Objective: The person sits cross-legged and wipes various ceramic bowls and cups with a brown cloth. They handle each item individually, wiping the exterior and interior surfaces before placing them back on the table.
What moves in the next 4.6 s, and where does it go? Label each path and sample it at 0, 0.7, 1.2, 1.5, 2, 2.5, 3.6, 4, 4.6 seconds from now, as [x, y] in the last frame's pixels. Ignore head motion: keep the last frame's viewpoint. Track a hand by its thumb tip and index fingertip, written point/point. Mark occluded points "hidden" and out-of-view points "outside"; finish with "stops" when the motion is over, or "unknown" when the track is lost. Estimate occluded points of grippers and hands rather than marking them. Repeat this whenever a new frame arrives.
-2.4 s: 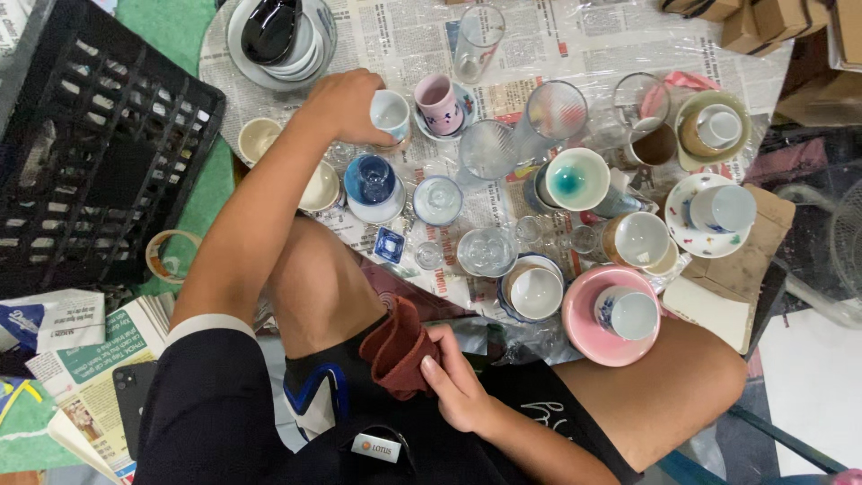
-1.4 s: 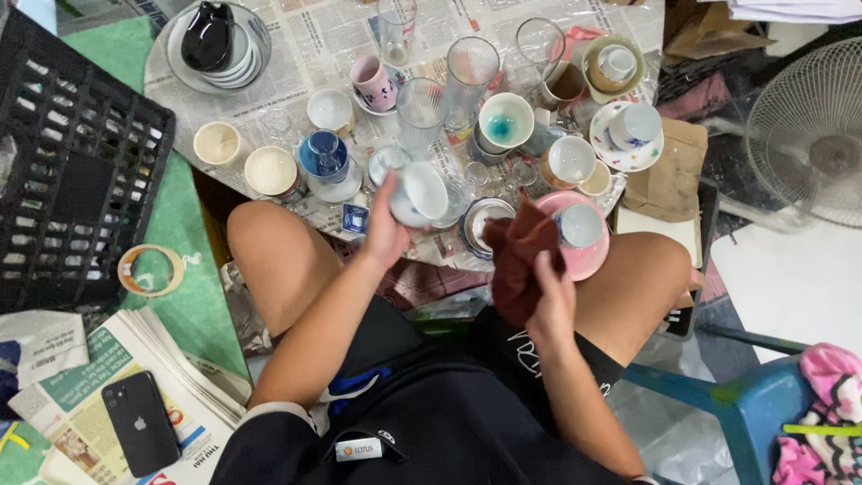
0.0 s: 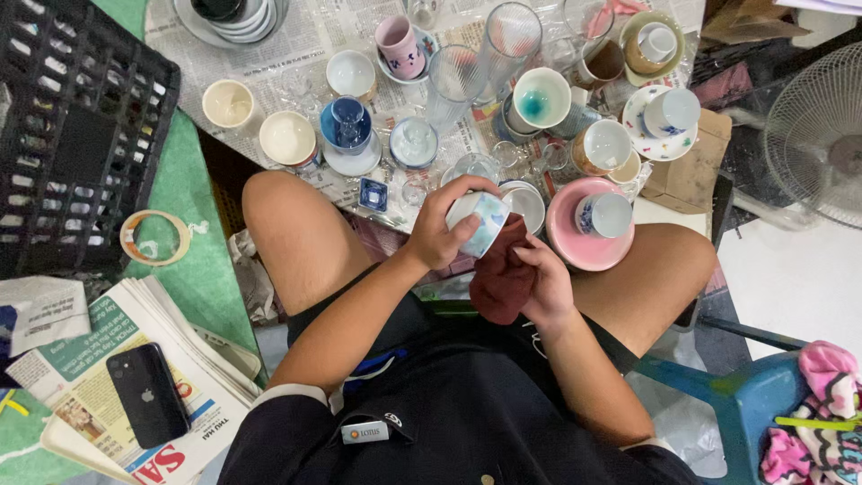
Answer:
white ceramic cup with blue pattern: [477, 222] [459, 206] [477, 243] [473, 256] [498, 258] [497, 242] [510, 258] [500, 235] [494, 238]
brown cloth: [502, 275] [541, 271] [526, 202] [494, 228] [520, 232] [525, 228] [520, 312] [611, 221] [507, 261]
left hand: [477, 218]/[491, 193] [427, 167]/[478, 174] [465, 193]/[505, 197] [474, 214]/[504, 204] [498, 259]/[511, 213] [501, 255]/[512, 213] [508, 296]/[521, 230] [502, 277]/[497, 195] [514, 265]/[501, 207]
right hand: [522, 251]/[498, 222] [536, 299]/[559, 246] [499, 285]/[518, 251] [508, 259]/[505, 210] [523, 243]/[514, 221] [523, 239]/[522, 204] [516, 274]/[505, 268] [655, 251]/[632, 211] [504, 275]/[514, 237]

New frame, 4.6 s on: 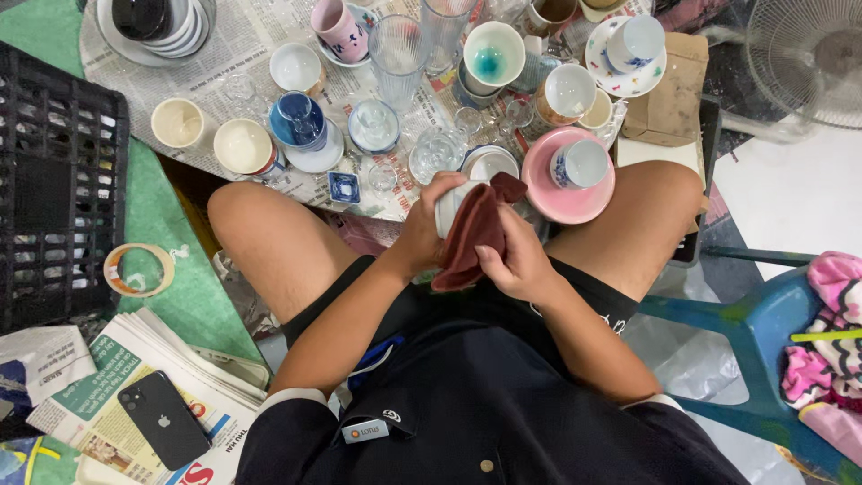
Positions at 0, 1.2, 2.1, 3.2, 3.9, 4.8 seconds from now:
white ceramic cup with blue pattern: [458, 213] [460, 200] [474, 206] [477, 198] [442, 219] [398, 196]
brown cloth: [475, 234] [476, 231] [488, 224] [497, 227] [536, 226] [593, 267]
left hand: [485, 236]/[458, 180] [453, 216]/[463, 172] [457, 197]/[482, 184] [486, 252]/[473, 193] [416, 243]/[464, 181] [337, 193]/[434, 173]
right hand: [474, 249]/[479, 208] [475, 238]/[469, 210] [477, 245]/[475, 213] [523, 230]/[508, 191] [572, 220]/[536, 191] [678, 238]/[641, 221]

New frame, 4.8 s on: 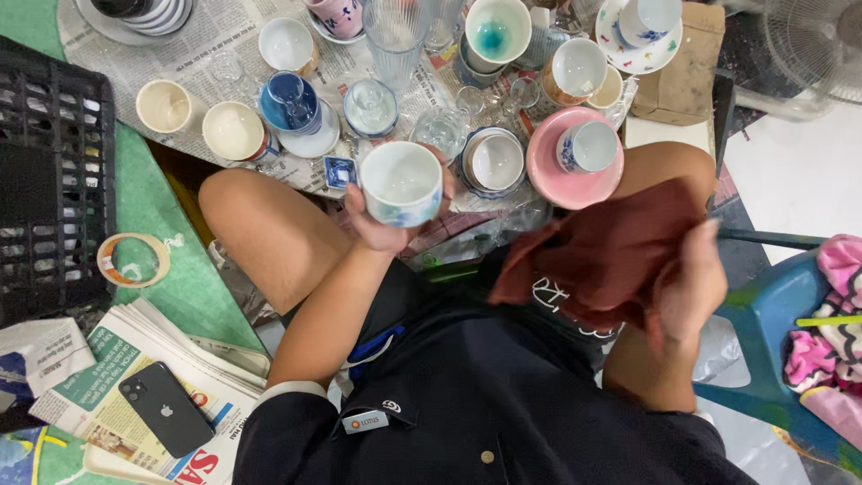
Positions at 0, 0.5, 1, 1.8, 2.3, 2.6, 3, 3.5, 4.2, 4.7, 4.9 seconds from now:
white ceramic cup with blue pattern: [401, 185] [454, 210] [462, 207] [477, 203] [489, 214] [470, 226] [475, 227] [490, 230] [484, 221] [480, 229] [479, 231]
brown cloth: [606, 259] [619, 207] [427, 230] [492, 246] [497, 248] [485, 240] [481, 235] [503, 242] [510, 236] [483, 232] [514, 230]
left hand: [336, 183]/[440, 160] [400, 200]/[471, 173] [462, 234]/[470, 187] [494, 258]/[479, 203] [493, 250]/[493, 205] [494, 253]/[471, 195] [498, 254]/[495, 210] [505, 255]/[494, 201] [483, 248]/[490, 231] [492, 280]/[511, 227] [470, 234]/[486, 197]
right hand: [701, 231]/[661, 210] [754, 256]/[635, 174] [429, 249]/[439, 172] [512, 192]/[486, 171] [527, 217]/[498, 179] [496, 249]/[491, 187] [479, 267]/[479, 224] [519, 255]/[512, 206] [539, 207]/[497, 174] [495, 263]/[485, 212] [535, 247]/[529, 186]

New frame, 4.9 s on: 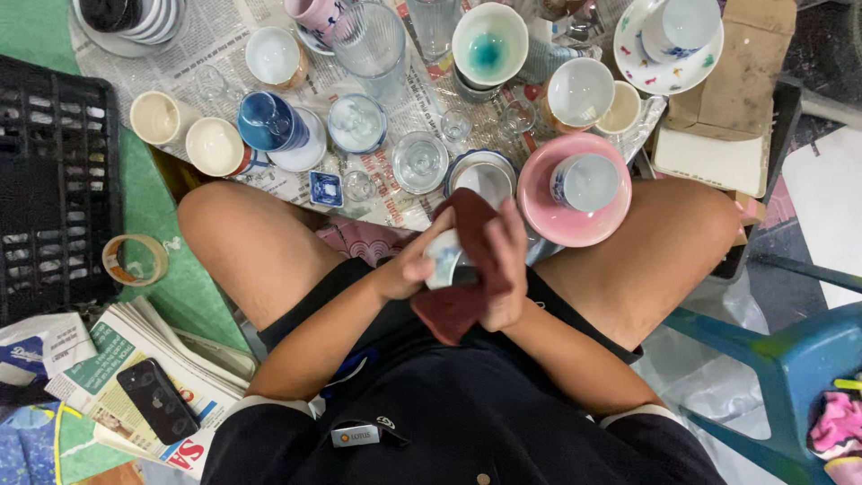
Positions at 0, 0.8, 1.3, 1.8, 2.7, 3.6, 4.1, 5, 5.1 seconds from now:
white ceramic cup with blue pattern: [447, 259] [439, 256] [456, 266] [446, 249] [461, 269] [443, 247] [466, 261] [447, 249] [432, 233]
brown cloth: [471, 269] [480, 263] [485, 255] [476, 236] [496, 271] [455, 264] [498, 265] [507, 262] [499, 259]
left hand: [431, 267]/[464, 218] [452, 292]/[431, 219] [474, 294]/[464, 219] [437, 266]/[457, 218] [478, 311]/[468, 254] [468, 276]/[469, 238] [488, 295]/[475, 232] [460, 292]/[437, 203] [439, 275]/[407, 187]
right hand: [493, 289]/[492, 223] [505, 272]/[468, 197] [518, 298]/[494, 244] [461, 302]/[468, 269] [495, 249]/[464, 218] [459, 270]/[443, 236] [504, 264]/[475, 201] [498, 209]/[488, 204] [507, 212]/[495, 202]

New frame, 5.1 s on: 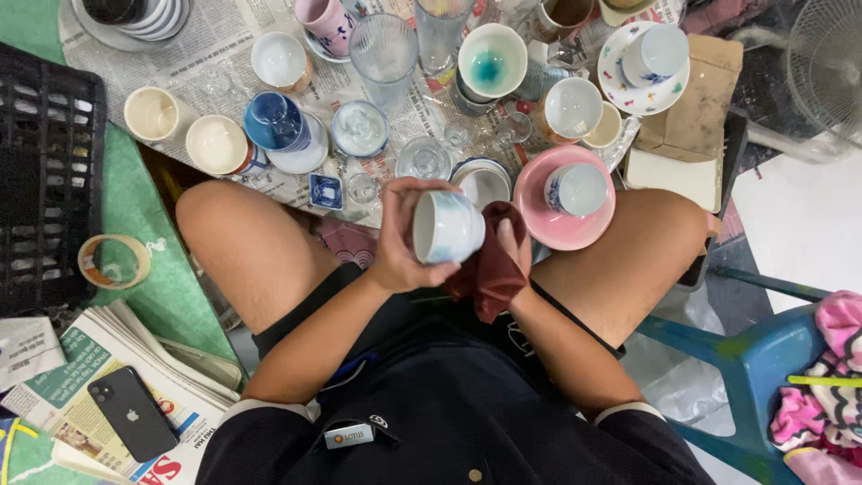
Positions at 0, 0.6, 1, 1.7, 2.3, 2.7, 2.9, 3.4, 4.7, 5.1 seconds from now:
white ceramic cup with blue pattern: [447, 228] [426, 213] [407, 221] [447, 232] [452, 223] [458, 223] [466, 227] [457, 228] [445, 222] [431, 228]
brown cloth: [494, 264] [630, 200] [426, 237] [478, 240] [480, 234] [483, 247] [491, 255] [480, 242] [520, 223] [468, 245]
left hand: [453, 267]/[424, 184] [377, 207]/[430, 175] [369, 205]/[416, 184] [412, 227]/[452, 193] [434, 251]/[451, 188] [456, 269]/[451, 195] [450, 257]/[461, 234] [431, 217]/[457, 201] [448, 253]/[442, 213] [381, 208]/[446, 188]
right hand: [502, 219]/[491, 210] [672, 278]/[636, 167] [412, 270]/[422, 219] [456, 275]/[456, 245] [461, 264]/[464, 224] [474, 255]/[493, 190] [496, 248]/[513, 194] [452, 273]/[455, 240] [578, 221]/[531, 173] [456, 322]/[451, 210]

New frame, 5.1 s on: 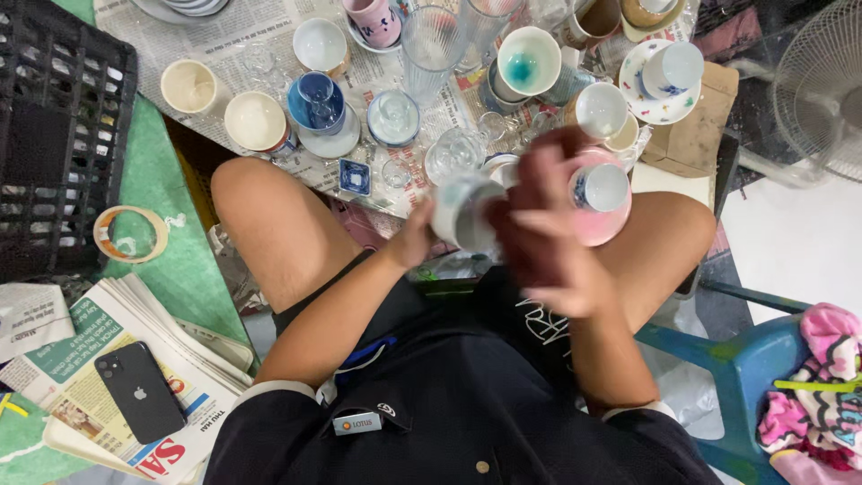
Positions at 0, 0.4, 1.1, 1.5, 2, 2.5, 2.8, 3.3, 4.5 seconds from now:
white ceramic cup with blue pattern: [467, 213] [461, 228] [487, 221] [459, 207] [460, 237] [477, 224] [499, 231] [495, 212] [405, 67]
brown cloth: [532, 216] [475, 209] [498, 236] [550, 196] [471, 215] [496, 215] [519, 228] [538, 227] [521, 240]
left hand: [426, 188]/[480, 178] [453, 244]/[489, 193] [485, 261]/[497, 197] [466, 259]/[454, 171] [444, 209]/[484, 198] [478, 261]/[479, 182] [494, 278]/[500, 216] [503, 243]/[487, 198] [425, 109]/[395, 6]
right hand: [516, 289]/[518, 183] [471, 269]/[469, 191] [526, 195]/[493, 173] [622, 183]/[579, 142] [453, 250]/[461, 197] [512, 221]/[496, 176] [542, 192]/[497, 171] [542, 195]/[517, 175] [521, 234]/[485, 212]

